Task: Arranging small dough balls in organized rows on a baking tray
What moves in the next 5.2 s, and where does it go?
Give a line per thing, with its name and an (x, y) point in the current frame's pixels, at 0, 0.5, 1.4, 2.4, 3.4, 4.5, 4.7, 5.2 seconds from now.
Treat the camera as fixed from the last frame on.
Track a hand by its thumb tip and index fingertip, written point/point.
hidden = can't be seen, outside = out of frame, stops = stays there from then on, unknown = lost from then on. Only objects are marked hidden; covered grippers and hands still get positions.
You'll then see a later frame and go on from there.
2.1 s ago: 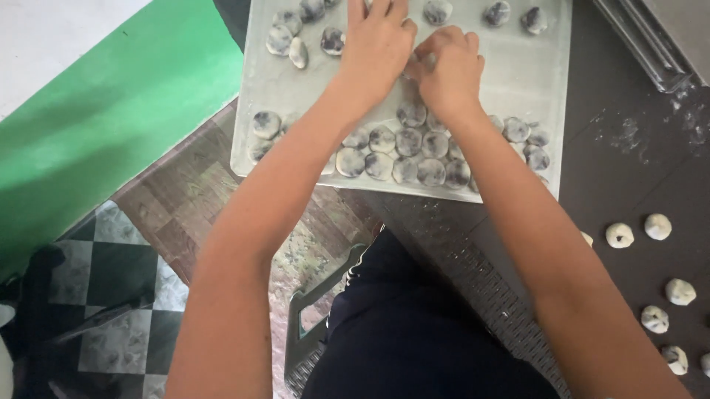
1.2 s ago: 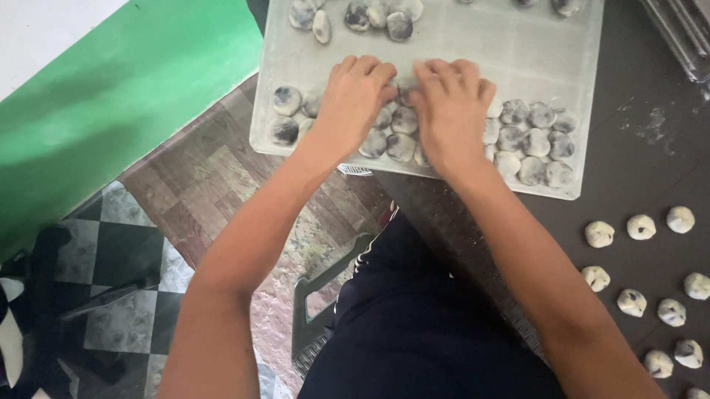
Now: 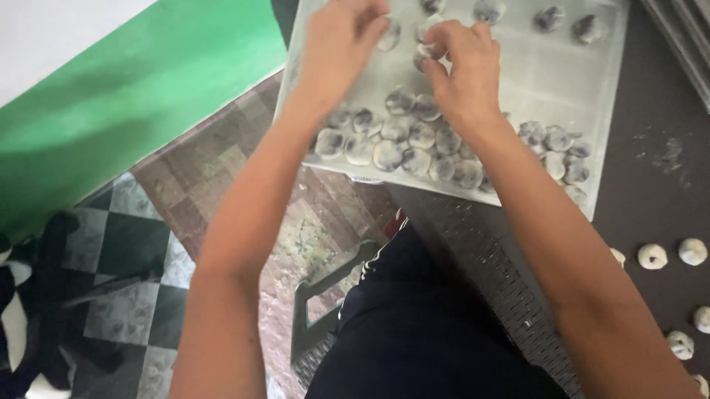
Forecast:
oval pale dough ball: (345, 41) (345, 41) (345, 41) (345, 41) (310, 76) (312, 78) (311, 76) (343, 88)
pale marbled dough ball: (387, 33) (342, 89) stops
dark purple dough ball: (427, 58) (372, 93) stops
left hand: (383, 27)/(383, 25) (335, 80)/(338, 77) (295, 61)/(304, 50) (286, 61)/(297, 51) (309, 89)/(312, 68) (306, 74)/(320, 63) (311, 75)/(323, 59) (346, 95)/(350, 76)
right hand: (425, 64)/(427, 44) (377, 130)/(389, 97) (304, 151)/(334, 81) (362, 42)/(340, 34) (289, 127)/(313, 69) (319, 139)/(361, 80) (305, 149)/(342, 82) (340, 143)/(364, 84)

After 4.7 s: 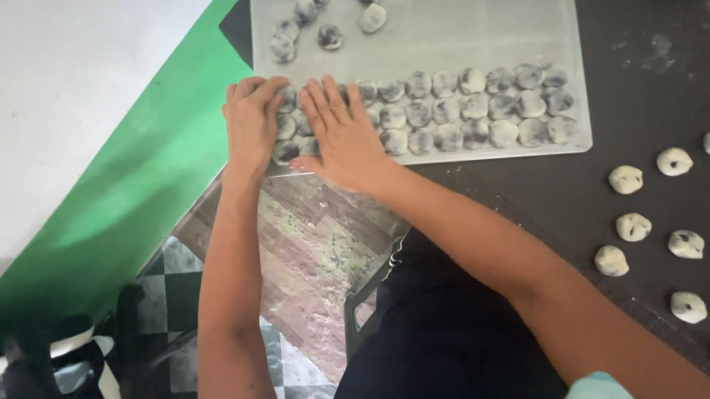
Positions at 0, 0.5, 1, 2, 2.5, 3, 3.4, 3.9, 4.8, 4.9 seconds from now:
dark-marbled dough ball: outside outside outside outside outside (566, 16) (564, 46) (564, 46) hidden hidden
marbled dough ball: outside outside outside outside outside (536, 16) (541, 51) (545, 46) (542, 40) (545, 39)
oval pale dough ball: (284, 100) (314, 101) (281, 106) (289, 99) stops
left hand: (279, 98)/(284, 81) (313, 105)/(312, 88) (289, 113)/(289, 96) (445, 93)/(451, 72) outside (536, 11)/outside (544, 44)/(528, 38) (546, 36)/(538, 26) (506, 41)/(518, 22) (523, 54)/(532, 34)
right hand: (287, 161)/(304, 95) (315, 146)/(324, 90) (282, 164)/(290, 98) (472, 137)/(502, 69) outside (568, 9)/outside (577, 36)/(576, 29) (560, 60)/(573, 19) (531, 75)/(551, 22) (542, 76)/(566, 23)

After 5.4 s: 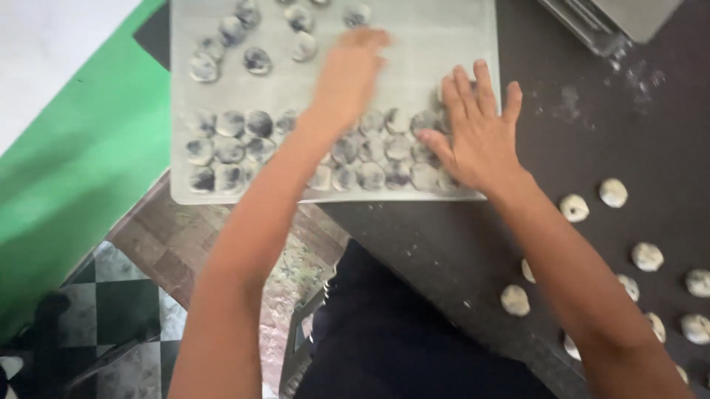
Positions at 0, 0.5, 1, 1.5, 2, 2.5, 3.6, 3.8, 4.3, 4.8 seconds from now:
pale marbled dough ball: (356, 16) (353, 14) (426, 92) (428, 99) hidden hidden hidden (425, 98) stops
pale dough ball: (303, 47) (305, 52) (409, 92) (414, 99) hidden hidden hidden hidden hidden (399, 96)
marbled dough ball: (298, 18) (298, 18) (298, 18) (298, 18) (298, 18) (293, 21) (352, 98) (349, 96) hidden hidden
pale marbled dough ball: outside outside hidden hidden hidden outside (376, 95) stops
left hand: (375, 64)/(387, 40) (308, 53)/(305, 35) (403, 78)/(407, 78) (407, 92)/(409, 95) (287, 54)/(290, 35) (300, 11)/(289, 6) (354, 99)/(358, 88) (352, 104)/(356, 89) (216, 50)/(218, 30) (210, 62)/(194, 65)
right hand: (420, 136)/(445, 77) (359, 14)/(351, 3) (426, 84)/(422, 78) (431, 101)/(430, 80) (366, 139)/(390, 83) outside (354, 136)/(388, 83) (330, 148)/(361, 88) (306, 145)/(333, 83) (254, 59)/(256, 51)

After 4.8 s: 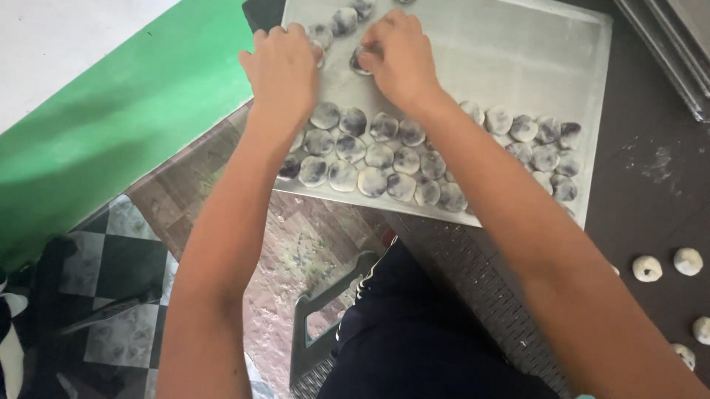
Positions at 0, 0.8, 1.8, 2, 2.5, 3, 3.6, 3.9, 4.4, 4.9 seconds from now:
dark-marbled dough ball: (363, 61) (418, 107) hidden hidden hidden hidden hidden (400, 110) stops
grey marbled dough ball: (313, 53) (397, 103) (384, 98) (384, 98) (384, 98) hidden hidden hidden hidden hidden
grey marbled dough ball: (319, 35) (319, 35) (319, 35) (319, 35) (314, 27) (331, 84) (331, 87) (329, 87) (335, 89) (336, 90)
marbled dough ball: (362, 8) (362, 8) (362, 8) (362, 8) (364, 12) (356, 91) (355, 95) (355, 97) (355, 98) hidden
left hand: (316, 47)/(299, 48) (403, 106)/(401, 90) (345, 74)/(359, 52) (306, 40)/(309, 9) (319, 42)/(308, 28) (324, 80)/(327, 66) (324, 87)/(325, 74) (325, 85)/(326, 74) (338, 94)/(335, 81) (332, 91)/(346, 80)
right hand: (364, 54)/(368, 47) (419, 103)/(421, 99) (356, 145)/(399, 86) (342, 145)/(379, 88) (362, 9)/outside (361, 81)/(358, 78) (323, 130)/(339, 76) (310, 174)/(336, 110) (352, 101)/(359, 88) (312, 147)/(347, 90)

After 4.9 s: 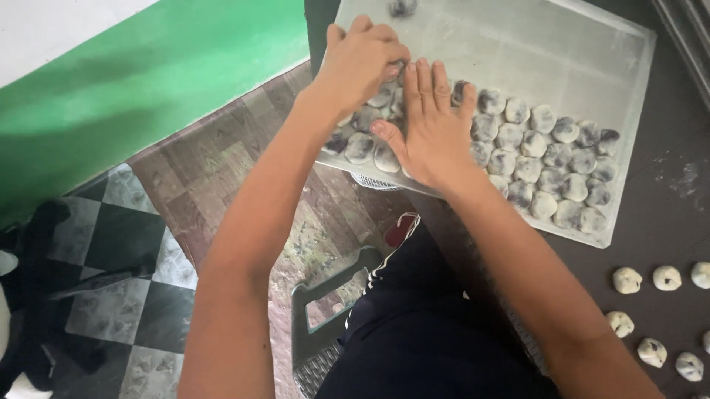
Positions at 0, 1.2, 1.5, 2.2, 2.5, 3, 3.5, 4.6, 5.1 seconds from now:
grey marbled dough ball: (402, 6) (374, 33) (361, 54) (357, 56) stops
cream dough ball: (627, 280) (627, 280) (627, 280) (627, 280) (627, 280) (642, 288) (647, 141) (612, 111) (610, 111)
cream dough ball with dark spot: (667, 278) (667, 278) (667, 278) (667, 278) (667, 278) (676, 279) (667, 143) (633, 117) (631, 119)
left hand: (390, 69)/(406, 60) (321, 31)/(334, 13) (360, 64)/(361, 39) (328, 38)/(336, 34) (438, 40)/outside (675, 280)/(678, 263) (647, 154)/(667, 138) (608, 114)/(621, 100) (535, 37)/(542, 25)
right hand: (375, 120)/(411, 68) (362, 34)/(365, 26) (380, 56)/(371, 45) (318, 102)/(359, 38) (373, 105)/(406, 43) (681, 275)/(690, 265) (660, 147)/(672, 136) (636, 120)/(636, 104) (588, 134)/(621, 94)

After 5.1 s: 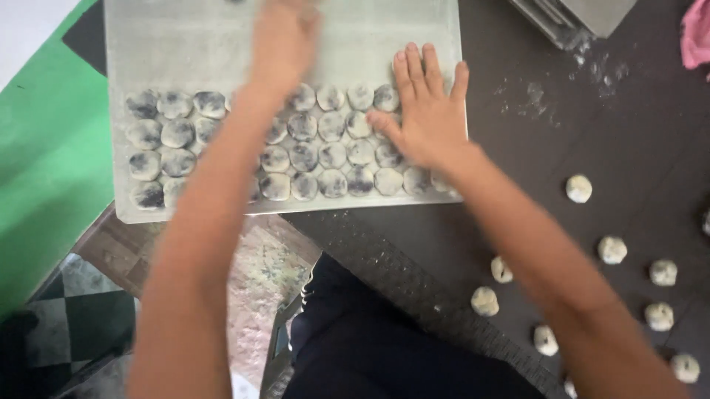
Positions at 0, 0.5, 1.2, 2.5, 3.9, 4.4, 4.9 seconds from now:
marbled dough ball: hidden hidden (341, 52) (351, 64) (342, 78) hidden hidden
cream dough ball: (578, 188) (574, 194) (370, 47) (375, 70) hidden hidden hidden
left hand: (314, 19)/(318, 3) outside (345, 45)/(336, 41) (357, 67)/(362, 50) (315, 61)/(329, 38) (293, 78)/(296, 66) (524, 282)/(525, 263)
right hand: (373, 108)/(400, 52) (574, 192)/(580, 184) (373, 46)/(366, 34) (321, 137)/(362, 68) (321, 117)/(361, 56) (296, 140)/(329, 80) (616, 248)/(623, 239)

